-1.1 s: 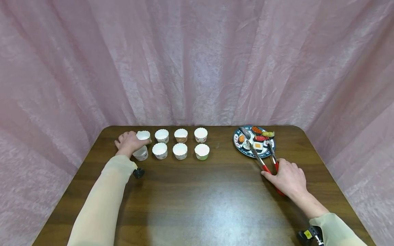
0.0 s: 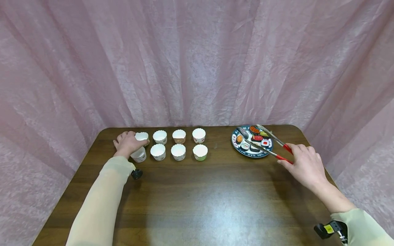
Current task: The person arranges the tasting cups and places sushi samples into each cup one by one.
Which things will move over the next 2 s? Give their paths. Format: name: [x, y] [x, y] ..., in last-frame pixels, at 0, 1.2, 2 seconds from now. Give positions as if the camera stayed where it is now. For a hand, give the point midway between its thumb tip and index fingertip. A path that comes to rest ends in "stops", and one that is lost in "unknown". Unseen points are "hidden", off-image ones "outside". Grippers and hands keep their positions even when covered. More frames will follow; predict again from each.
metal tongs with red handles: [275, 147] [270, 124] [263, 121]
right hand: [280, 153] [269, 123] [260, 120]

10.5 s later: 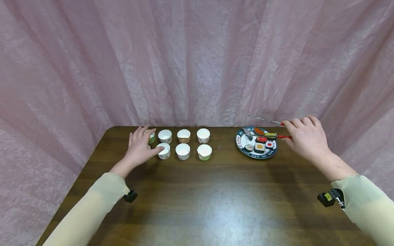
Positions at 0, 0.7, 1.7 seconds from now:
right hand: [281, 131] [277, 129] [271, 137]

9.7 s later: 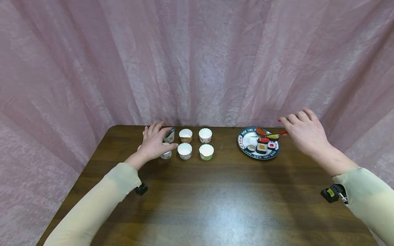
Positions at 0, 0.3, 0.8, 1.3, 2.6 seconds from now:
metal tongs with red handles: [280, 127] [286, 132] [291, 135] [293, 138] [288, 141]
left hand: [173, 136] [174, 136] [178, 135] [183, 133] [184, 135]
right hand: [281, 125] [288, 127] [294, 132] [297, 136] [290, 142]

